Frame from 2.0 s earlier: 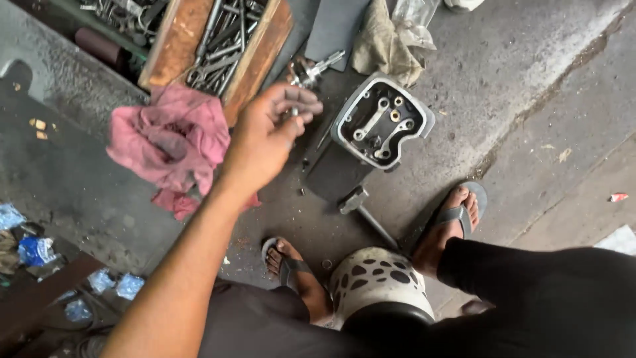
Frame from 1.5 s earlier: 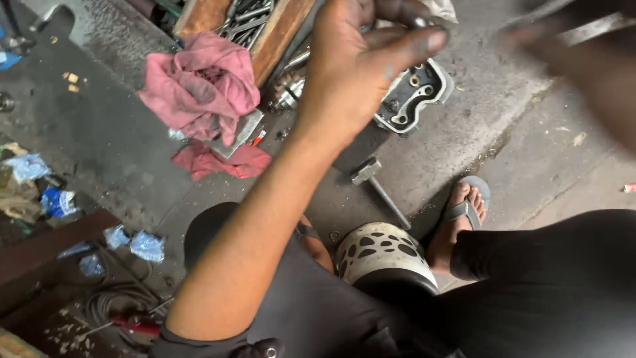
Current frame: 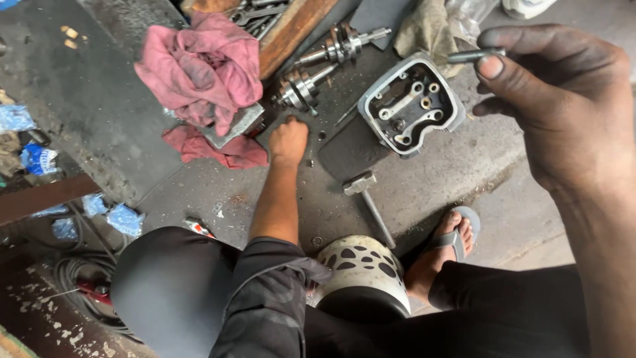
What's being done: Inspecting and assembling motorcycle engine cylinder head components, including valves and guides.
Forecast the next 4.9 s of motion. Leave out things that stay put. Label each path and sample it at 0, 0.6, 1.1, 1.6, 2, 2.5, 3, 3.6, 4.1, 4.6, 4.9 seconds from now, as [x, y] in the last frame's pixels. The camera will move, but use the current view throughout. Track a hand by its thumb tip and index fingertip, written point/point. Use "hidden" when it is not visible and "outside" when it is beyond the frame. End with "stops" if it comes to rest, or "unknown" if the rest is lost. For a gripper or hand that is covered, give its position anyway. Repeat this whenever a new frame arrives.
small metal valve guide: [475, 56] [467, 102] [478, 169] [488, 180] [448, 131] [420, 125] [421, 124] [416, 125] stops
left hand: [295, 131]/[294, 132] [354, 112]/[341, 106] [430, 171]/[436, 156] [460, 201]/[456, 178] [443, 138]/[442, 124] [416, 131]/[420, 113] [414, 128]/[421, 114] [409, 124]/[412, 121] [408, 122]/[412, 119] [407, 123]/[410, 120] [405, 123]/[406, 121]
right hand: [486, 65]/[492, 46] [484, 107]/[471, 89] [496, 179]/[496, 155] [497, 193]/[506, 173] [455, 138]/[447, 127] [426, 128]/[421, 130] [427, 124]/[420, 128] [426, 126]/[420, 129] [425, 126]/[417, 128] [423, 126]/[415, 128] [420, 127]/[413, 131]

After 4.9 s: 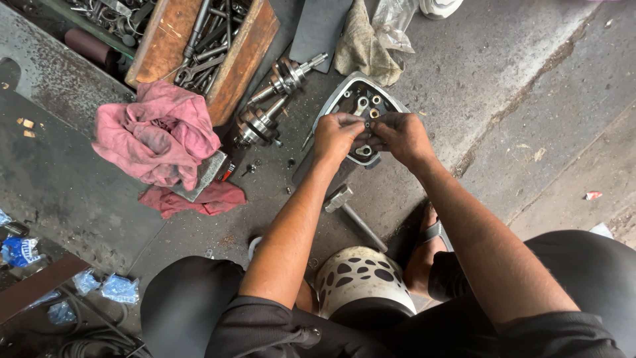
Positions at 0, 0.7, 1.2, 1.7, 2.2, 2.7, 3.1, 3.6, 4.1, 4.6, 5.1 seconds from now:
small metal valve guide: [368, 124] [368, 122] [376, 113] [378, 192] [374, 189] [377, 174] [367, 157] [369, 145] hidden hidden hidden
left hand: [362, 123]/[363, 120] [359, 123]/[362, 121] [365, 123]/[370, 112] [379, 204]/[372, 186] [374, 205]/[366, 187] [375, 195]/[368, 177] [366, 170]/[361, 161] [369, 146]/[369, 123] [360, 115]/[358, 110] [347, 124]/[346, 125] [339, 132]/[338, 128]
right hand: [375, 124]/[371, 128] [372, 124]/[370, 127] [384, 120]/[379, 101] [399, 191]/[398, 176] [393, 197]/[397, 176] [388, 178]/[394, 167] [382, 164]/[386, 153] [381, 144]/[390, 131] [432, 94]/[443, 86] [425, 96]/[433, 92] [422, 93]/[431, 86]

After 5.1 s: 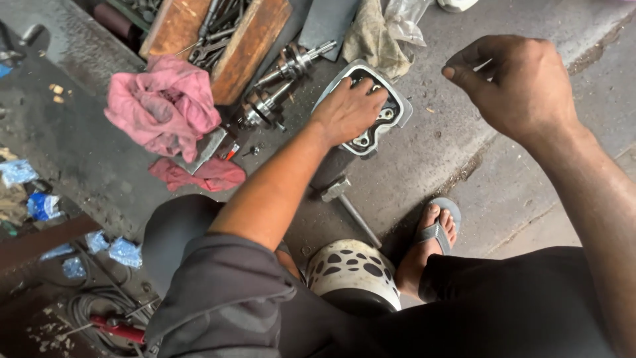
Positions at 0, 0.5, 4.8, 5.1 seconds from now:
steel punch with flared head: hidden hidden outside [285, 11]
left hand: [364, 111]/[364, 108] [368, 112]/[367, 110] [218, 16]/[216, 9] outside
right hand: [452, 73]/[463, 69] [454, 64]/[468, 55] unknown

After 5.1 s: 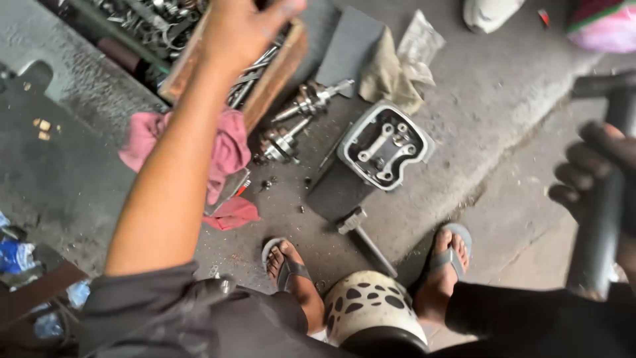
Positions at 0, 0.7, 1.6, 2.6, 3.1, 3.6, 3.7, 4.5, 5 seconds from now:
hammer with dark pipe handle: hidden [572, 162] [494, 141] [486, 137] [519, 133] [461, 153] [461, 160] [425, 200] [425, 200]
steel punch with flared head: [315, 59] [460, 89] [446, 99] [439, 98] [438, 98] [428, 84] [407, 101] [297, 207] [300, 229]
left hand: [303, 15]/[289, 5] [447, 104]/[436, 96] [434, 113]/[432, 105] [426, 115]/[422, 106] [425, 112]/[424, 107] [422, 98]/[414, 90] [402, 108]/[395, 101] [287, 205]/[280, 203] [271, 200]/[265, 200]

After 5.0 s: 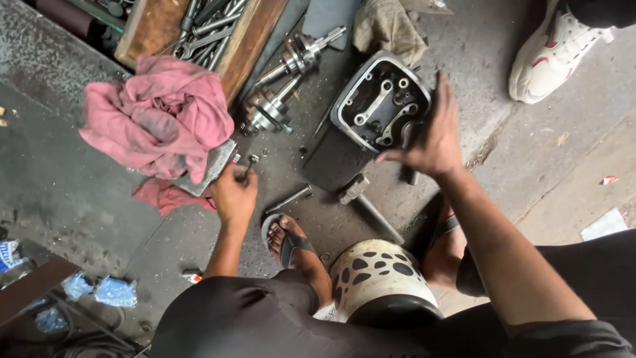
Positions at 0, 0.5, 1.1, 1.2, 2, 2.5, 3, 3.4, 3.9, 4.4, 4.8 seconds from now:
motorcycle cylinder head: [384, 105] [384, 105] [384, 105] [384, 105] [391, 88] [372, 45] [341, 62] [471, 43] [498, 115] [506, 133] [506, 129]
engine valve with dark head: [249, 166] [255, 141] [454, 99] [448, 94] [376, 17] outside [329, 13] outside [562, 87] [552, 114] [562, 125]
left hand: [253, 172]/[247, 171] [260, 151]/[243, 91] [445, 106]/[451, 39] [443, 107]/[453, 42] [396, 55]/[353, 20] [383, 24]/outside [363, 33]/outside unknown
right hand: [378, 163]/[442, 74] [372, 157]/[425, 68] [387, 124]/[402, 71] [384, 124]/[399, 72] [369, 140]/[410, 57] [408, 56]/[440, 7] [361, 87]/[377, 25] [503, 62]/[503, 6] [584, 96]/[508, 84] [577, 114]/[503, 96] [576, 115]/[505, 94]

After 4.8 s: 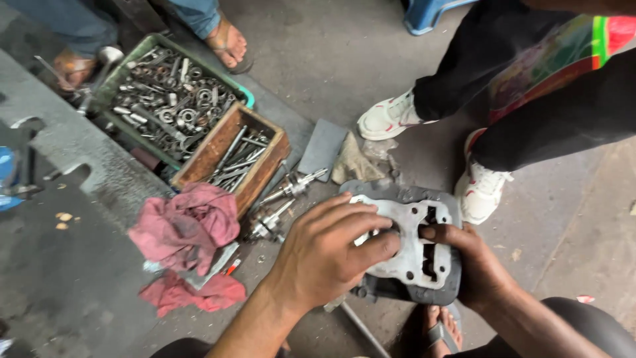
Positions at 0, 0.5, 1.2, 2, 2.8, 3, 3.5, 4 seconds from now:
motorcycle cylinder head: [402, 242] [413, 245] [347, 296] [379, 275] [403, 234] [406, 230] [402, 230] [440, 233]
engine valve with dark head: [391, 229] [398, 218] [385, 246] [380, 239] [301, 233] hidden hidden hidden
left hand: [377, 250]/[389, 243] [392, 277]/[393, 221] [363, 230]/[348, 185] [381, 251]/[371, 232] [296, 245]/[291, 241] [292, 267]/[286, 268] [288, 268]/[279, 261] [289, 249]/[281, 245]
right hand: [429, 232]/[409, 227] [442, 225]/[429, 211] [480, 244]/[433, 237] [448, 227]/[415, 222] [469, 209]/[450, 194] [482, 208]/[453, 192] [468, 203]/[447, 189] [476, 189]/[447, 177]

